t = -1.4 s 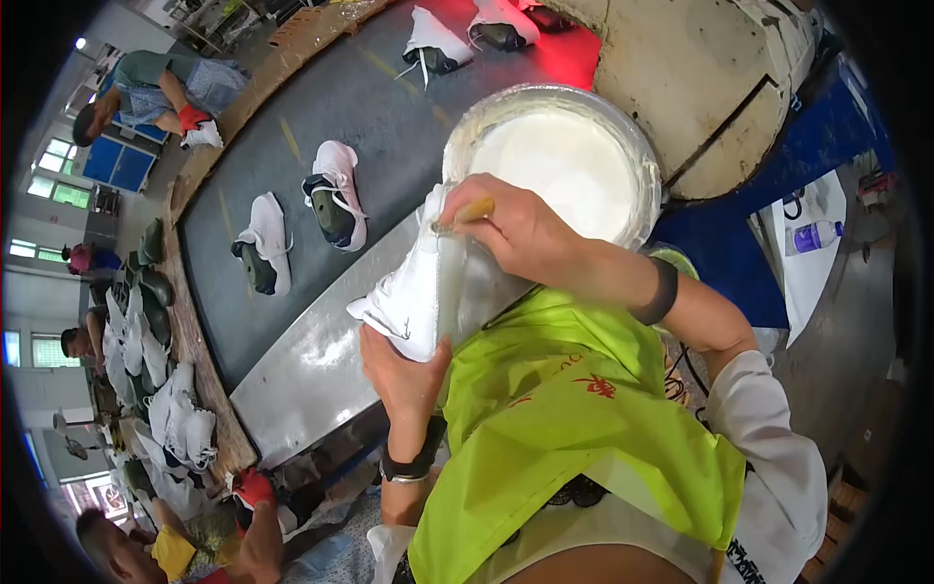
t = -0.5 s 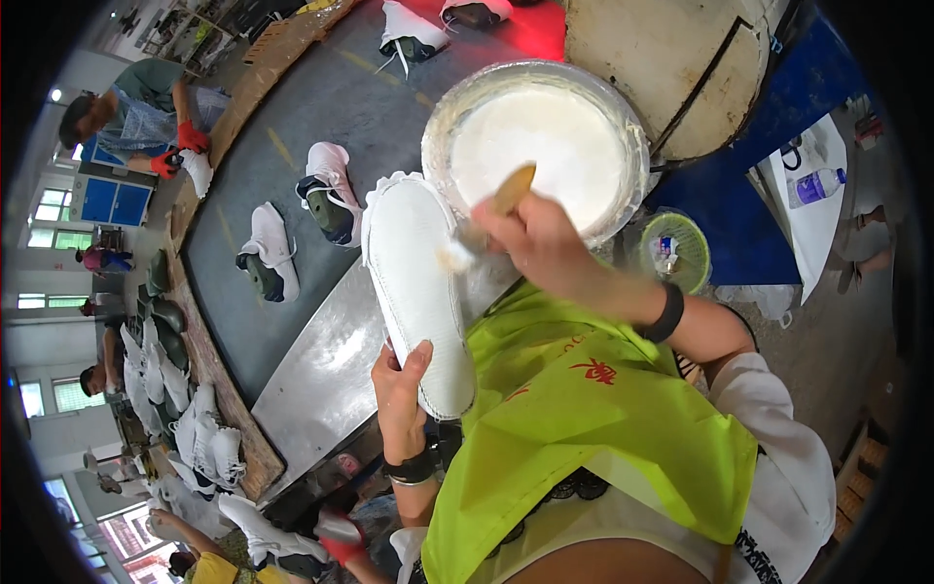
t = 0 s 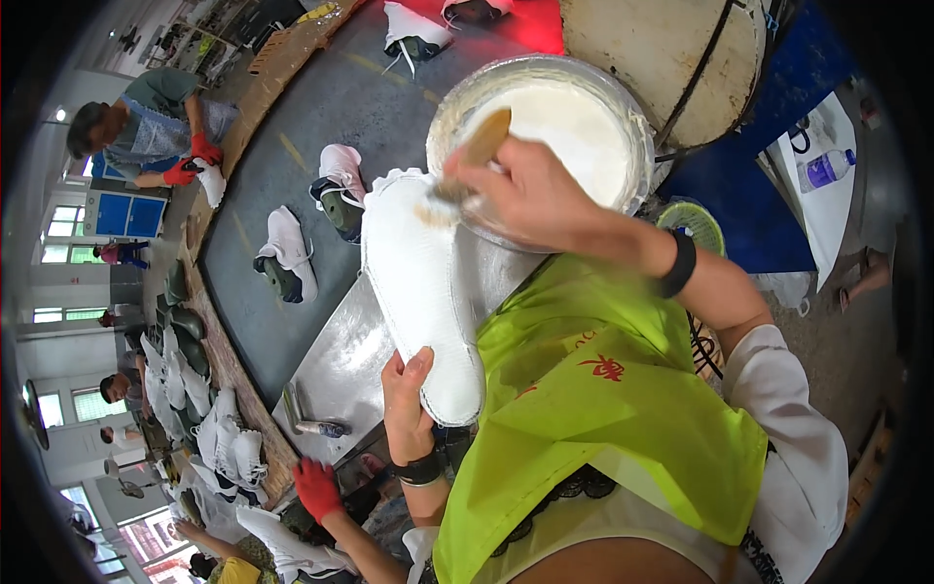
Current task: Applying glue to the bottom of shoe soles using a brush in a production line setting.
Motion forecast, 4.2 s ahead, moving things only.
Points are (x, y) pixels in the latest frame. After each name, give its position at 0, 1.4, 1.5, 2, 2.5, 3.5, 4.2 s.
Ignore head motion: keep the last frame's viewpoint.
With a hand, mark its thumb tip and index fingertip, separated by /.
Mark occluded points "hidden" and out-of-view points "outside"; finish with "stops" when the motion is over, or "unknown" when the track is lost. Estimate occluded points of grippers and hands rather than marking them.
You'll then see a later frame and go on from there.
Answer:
wooden-handled glue brush: (464, 165) (554, 105) (556, 101) (559, 126) (546, 119) (500, 161) (402, 254)
white shoe on a last: (423, 292) (371, 64) stops
white shoe on a last: (340, 191) (340, 191) (340, 191) (335, 212) (349, 234) (423, 310) (428, 298)
left hand: (423, 351)/(429, 332) (410, 84)/(372, 98) (416, 108)/(372, 99) (345, 220)/(310, 244) (345, 266)/(350, 250) (433, 348)/(412, 328) (442, 344)/(406, 315)
right hand: (466, 172)/(458, 172) (555, 103)/(550, 105) (557, 98)/(551, 100) (558, 124)/(548, 124) (538, 110)/(532, 111) (497, 170)/(509, 163) (400, 262)/(397, 253)

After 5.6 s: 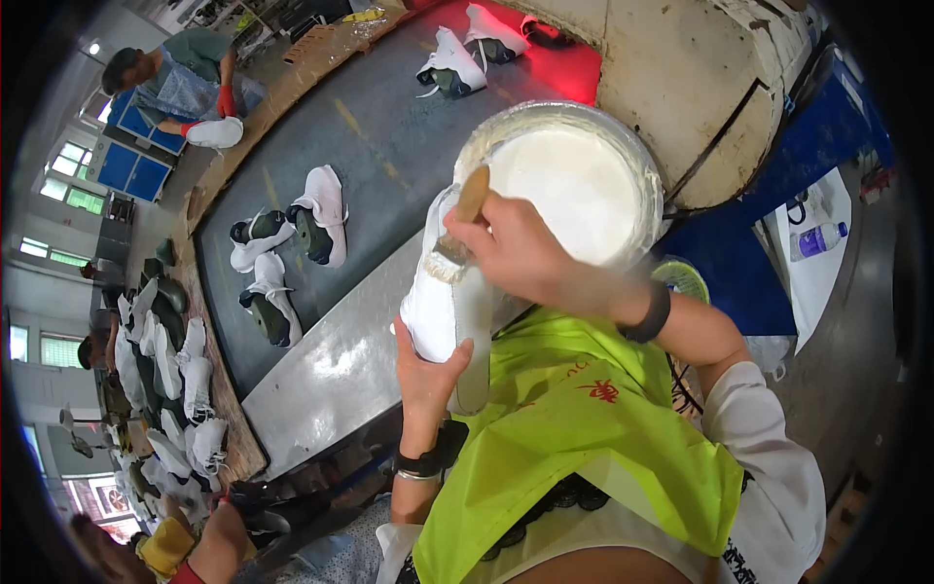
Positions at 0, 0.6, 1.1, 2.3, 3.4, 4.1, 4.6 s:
wooden-handled glue brush: (460, 223) (451, 190) (492, 256) (546, 157) (546, 185) (482, 186) (487, 171)
white shoe on a last: (450, 299) (450, 307) (417, 288) (401, 88) stops
white shoe on a last: (320, 216) (320, 216) (320, 216) (320, 185) (351, 277) (441, 307) (440, 299)
left hand: (469, 343)/(409, 311) (457, 350)/(404, 312) (417, 346)/(394, 309) (370, 197)/(320, 166) (350, 330)/(365, 318) (445, 362)/(433, 342) (443, 359)/(430, 332)
right hand: (453, 221)/(461, 220) (449, 197)/(441, 195) (494, 252)/(492, 249) (547, 154)/(539, 154) (544, 183)/(548, 182) (486, 185)/(479, 183) (477, 170)/(479, 173)

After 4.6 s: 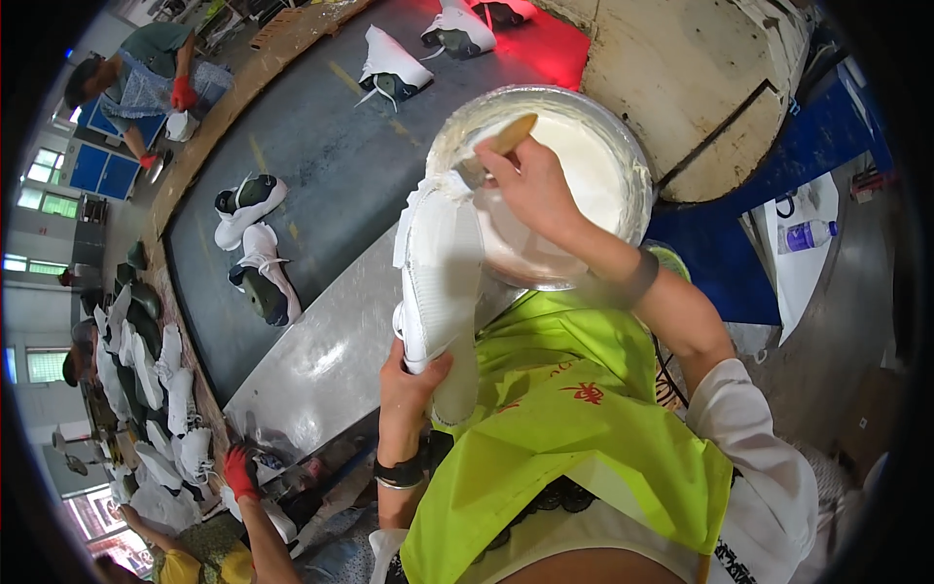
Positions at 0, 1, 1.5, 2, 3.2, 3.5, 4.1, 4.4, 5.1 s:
wooden-handled glue brush: (489, 155) (474, 190) (471, 211) (477, 174) (450, 202) (527, 170) (554, 147) (550, 150) (554, 215)
white shoe on a last: (439, 292) (407, 294) (402, 305) (417, 308) (380, 317) (339, 150) hidden hidden hidden
white shoe on a last: (248, 206) (248, 206) (248, 206) (248, 206) (248, 206) (248, 206) (248, 206) (244, 184) (329, 333)
left hand: (445, 355)/(427, 326) (435, 347)/(369, 315) (424, 350)/(363, 321) (422, 363)/(376, 321) (363, 374)/(381, 345) (337, 161)/(354, 162) (304, 135)/(271, 162) (279, 174)/(263, 175) (318, 344)/(317, 332)
right hand: (480, 154)/(479, 156) (473, 197)/(466, 189) (471, 218)/(466, 213) (474, 182)/(462, 178) (454, 202)/(435, 200) (534, 170)/(522, 165) (558, 146)/(552, 142) (556, 142)/(549, 142) (562, 206)/(548, 199)

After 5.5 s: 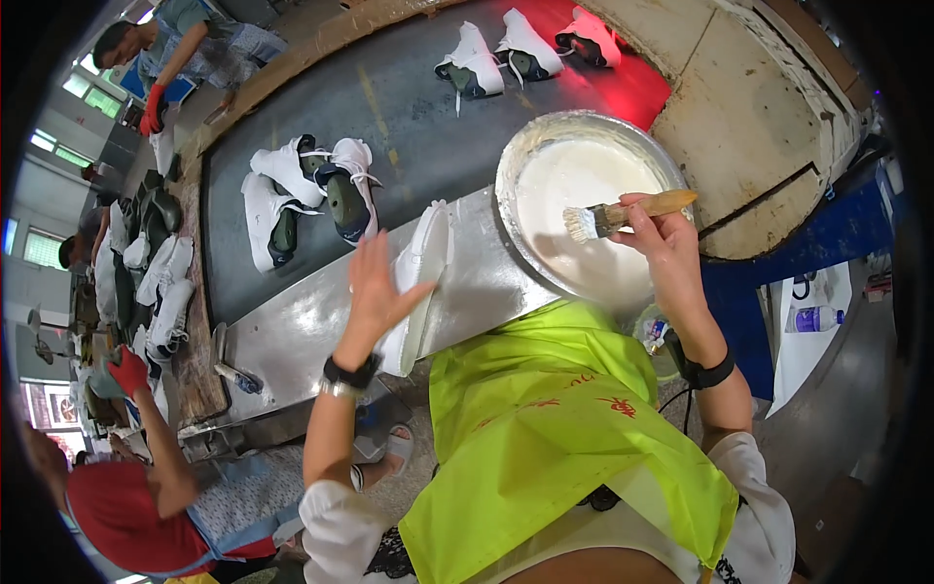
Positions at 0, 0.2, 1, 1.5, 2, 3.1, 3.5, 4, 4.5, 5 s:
wooden-handled glue brush: (629, 213) (631, 210) (579, 195) (614, 195) (609, 192) (544, 238) (506, 212) (504, 194) (535, 157) (523, 188)
white shoe on a last: (414, 289) (409, 289) (409, 276) (419, 295) (420, 279) (451, 265) (443, 263) (436, 283) (433, 285) (427, 276)
left hand: (423, 284)/(382, 241) (439, 250)/(422, 214) (410, 328)/(377, 268) (422, 332)/(362, 282) (414, 319)/(381, 273) (447, 321)/(418, 272) (447, 322)/(400, 270) (436, 331)/(388, 269) (425, 341)/(393, 280) (415, 332)/(392, 280)
right hand: (636, 205)/(622, 200) (639, 204)/(624, 197) (577, 200)/(583, 199) (615, 186)/(611, 186) (608, 189)/(609, 187) (538, 225)/(536, 229) (507, 200)/(505, 200) (506, 195)/(503, 193) (530, 165)/(524, 160) (522, 202)/(516, 188)

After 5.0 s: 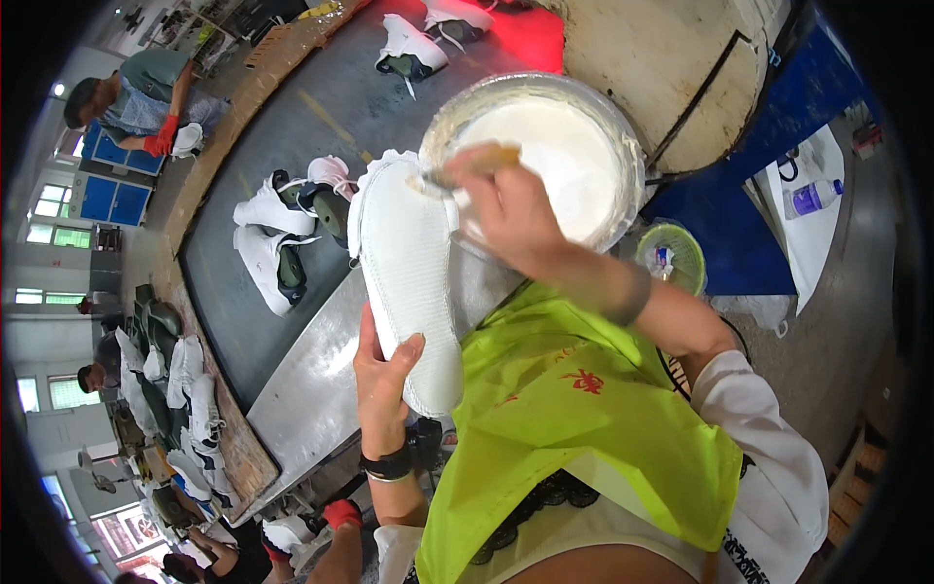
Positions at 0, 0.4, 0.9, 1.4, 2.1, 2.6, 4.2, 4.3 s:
wooden-handled glue brush: (464, 169) (506, 174) (567, 129) (575, 144) (546, 178) (511, 161) (426, 205) (425, 207)
white shoe on a last: (409, 282) (346, 188) (379, 70) (370, 60) stops
white shoe on a last: (330, 197) (330, 197) (330, 197) (332, 175) (352, 330) (361, 316) (412, 283) (412, 282)
left hand: (419, 337)/(385, 297) (346, 221)/(353, 210) (405, 78)/(360, 92) (362, 199)/(337, 205) (359, 341)/(346, 336) (392, 349)/(332, 329) (443, 326)/(377, 284) (442, 326)/(375, 283)
right hand: (468, 182)/(459, 172) (491, 191)/(483, 184) (563, 127)/(559, 125) (578, 143)/(569, 138) (547, 172)/(536, 166) (509, 168)/(521, 167) (425, 205)/(417, 196) (426, 218)/(416, 208)

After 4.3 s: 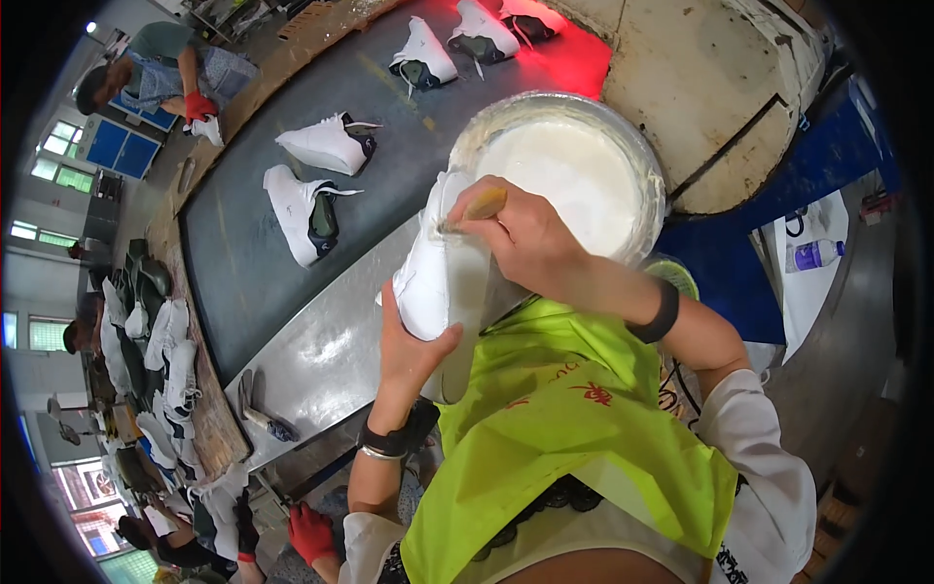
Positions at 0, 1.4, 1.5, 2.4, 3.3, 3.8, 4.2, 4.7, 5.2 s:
wooden-handled glue brush: (471, 209) (497, 208) (504, 243) (584, 165) (589, 183) (594, 190) (571, 226) (558, 177) (556, 172)
white shoe on a last: (442, 282) (397, 304) (392, 308) (366, 85) (393, 74) stops
white shoe on a last: (328, 143) (328, 143) (328, 143) (328, 143) (332, 137) (316, 192) (303, 329) (369, 299) (372, 302)
left hand: (458, 330)/(393, 277) (402, 359)/(398, 318) (395, 362)/(394, 327) (384, 84)/(347, 85) (357, 156)/(315, 160) (344, 191)/(331, 211) (355, 372)/(338, 344) (417, 356)/(343, 328) (389, 343)/(348, 328)
right hand: (471, 220)/(461, 208) (502, 202)/(490, 203) (504, 229)/(491, 229) (580, 169)/(573, 164) (590, 182)/(584, 179) (599, 187)/(587, 183) (565, 228)/(551, 219) (553, 179)/(553, 173) (556, 169)/(553, 165)

